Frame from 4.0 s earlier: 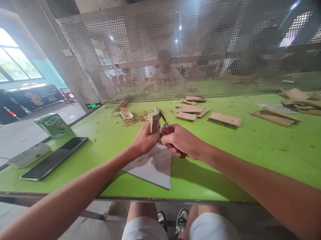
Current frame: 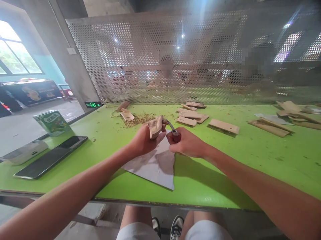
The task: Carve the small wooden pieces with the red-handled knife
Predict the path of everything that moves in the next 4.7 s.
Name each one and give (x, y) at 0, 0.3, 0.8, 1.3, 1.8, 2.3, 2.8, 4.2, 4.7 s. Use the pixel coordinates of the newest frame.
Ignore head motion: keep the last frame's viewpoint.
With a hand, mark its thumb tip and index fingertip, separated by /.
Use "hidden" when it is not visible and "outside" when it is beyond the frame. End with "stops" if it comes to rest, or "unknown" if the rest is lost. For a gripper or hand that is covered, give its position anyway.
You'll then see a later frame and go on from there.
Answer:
curved bamboo piece with a knot: (155, 127) (156, 127) (156, 134) (159, 133) (154, 130) (157, 129) (157, 132) (152, 124) (155, 126)
left hand: (165, 133)/(166, 131) (163, 132)/(164, 130) (158, 139)/(160, 140) (152, 141)/(157, 138) (157, 136)/(160, 134) (150, 136)/(156, 132) (149, 137)/(155, 133) (161, 130)/(159, 130) (152, 132)/(156, 129)
right hand: (173, 150)/(180, 146) (175, 150)/(181, 145) (184, 156)/(183, 151) (188, 150)/(188, 150) (185, 154)/(186, 149) (189, 142)/(188, 145) (190, 147)/(190, 147) (173, 144)/(180, 142) (183, 137)/(185, 141)

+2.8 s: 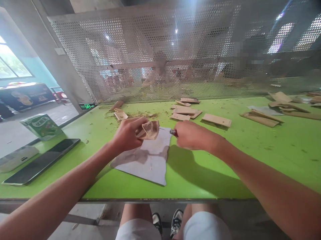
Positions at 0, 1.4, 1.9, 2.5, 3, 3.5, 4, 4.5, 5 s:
curved bamboo piece with a knot: (149, 130) (143, 123) (146, 125) (148, 125) (144, 125) (144, 125) (147, 132) (149, 132) (152, 133)
red-handled carving knife: (174, 133) (165, 130) (170, 128) (172, 122) (163, 133) (162, 135) (162, 140) (163, 138) (165, 137)
left hand: (141, 135)/(147, 131) (152, 128)/(150, 128) (144, 130)/(147, 127) (156, 131)/(154, 133) (150, 128)/(149, 128) (148, 127)/(150, 125) (147, 123)/(147, 124) (145, 123)/(143, 126) (143, 134)/(145, 131)
right hand: (182, 143)/(182, 143) (165, 141)/(171, 139) (175, 134)/(177, 137) (171, 133)/(176, 132) (160, 148)/(169, 144) (159, 152)/(167, 147) (160, 166)/(169, 154) (162, 163)/(169, 151) (168, 156)/(170, 147)

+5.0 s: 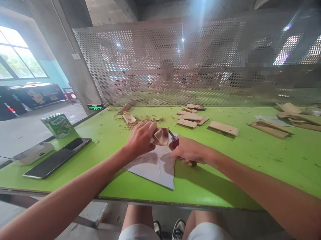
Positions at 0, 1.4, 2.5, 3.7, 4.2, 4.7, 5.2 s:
curved bamboo piece with a knot: (160, 137) (158, 136) (157, 130) (155, 129) (158, 135) (161, 138) (155, 137)
red-handled carving knife: (174, 141) (172, 143) (175, 133) (172, 138) (172, 141) (173, 143) (172, 146)
left hand: (152, 137)/(155, 135) (154, 136)/(152, 135) (158, 138)/(158, 138) (162, 134)/(160, 134) (155, 133)/(157, 127) (158, 130)/(157, 130) (155, 130)/(151, 133)
right hand: (176, 161)/(179, 151) (175, 162)/(176, 152) (176, 145)/(178, 148) (168, 159)/(177, 151) (166, 161)/(176, 154) (167, 164)/(176, 155) (172, 171)/(179, 159)

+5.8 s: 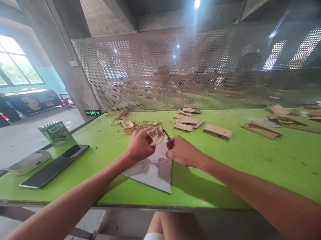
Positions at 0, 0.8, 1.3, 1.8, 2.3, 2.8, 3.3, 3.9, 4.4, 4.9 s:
curved bamboo piece with a knot: (156, 135) (154, 136) (149, 138) (153, 141) (151, 142) (150, 140) (150, 139) (151, 140) (151, 138) (150, 135)
red-handled carving knife: (170, 142) (173, 139) (175, 131) (171, 135) stops
left hand: (153, 144)/(155, 143) (162, 148)/(162, 143) (159, 133)/(161, 134) (164, 144)/(162, 145) (163, 147)/(162, 145) (163, 145)/(159, 144) (162, 142)/(160, 142) (162, 136)/(164, 138) (162, 137)/(159, 145) (163, 139)/(157, 145)
right hand: (170, 157)/(175, 154) (172, 149)/(177, 148) (168, 135)/(174, 135) (166, 139)/(168, 142) (169, 142)/(171, 144) (169, 142)/(174, 145) (168, 140)/(171, 142) (167, 139)/(173, 144) stops

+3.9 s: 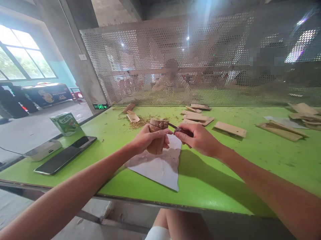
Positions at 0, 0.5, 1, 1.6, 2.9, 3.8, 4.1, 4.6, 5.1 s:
curved bamboo piece with a knot: (157, 135) (157, 133) (157, 129) (160, 130) (158, 131) (159, 126) (159, 127) (159, 130) (160, 136)
red-handled carving knife: (181, 131) (181, 130) (181, 130) (182, 134) (181, 136) (179, 136) (179, 138) (177, 141) (179, 144)
left hand: (169, 130)/(171, 133) (170, 132)/(166, 140) (171, 133)/(164, 140) (171, 138)/(164, 141) (171, 142)/(171, 138) (169, 133)/(168, 130) (163, 131)/(164, 129) (154, 130)/(161, 124) (154, 134)/(158, 135)
right hand: (175, 134)/(180, 140) (175, 134)/(181, 139) (175, 135)/(182, 139) (173, 139)/(182, 143) (172, 141)/(180, 147) (171, 141)/(178, 145) (171, 146)/(177, 151) (169, 153)/(181, 155) (175, 149)/(181, 154)

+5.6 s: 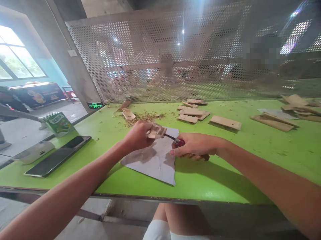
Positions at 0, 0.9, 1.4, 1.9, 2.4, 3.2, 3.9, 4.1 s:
curved bamboo piece with a knot: (156, 131) (154, 124) (155, 122) (158, 124) (163, 130) (161, 127) (159, 132) (158, 134)
red-handled carving knife: (178, 142) (175, 137) (172, 135) (174, 134) (174, 137) (176, 133) (172, 141) (171, 141)
left hand: (153, 137)/(154, 138) (154, 128)/(157, 126) (153, 126)/(159, 119) (156, 131)/(159, 127) (158, 133)/(159, 131) (160, 134)/(152, 140) (159, 125)/(158, 124) (158, 126)/(155, 125)
right hand: (169, 155)/(180, 155) (164, 148)/(176, 150) (159, 143)/(167, 149) (159, 138)/(175, 146) (160, 154)/(171, 150) (175, 145)/(180, 143) (166, 162)/(173, 152) (170, 163)/(174, 153)

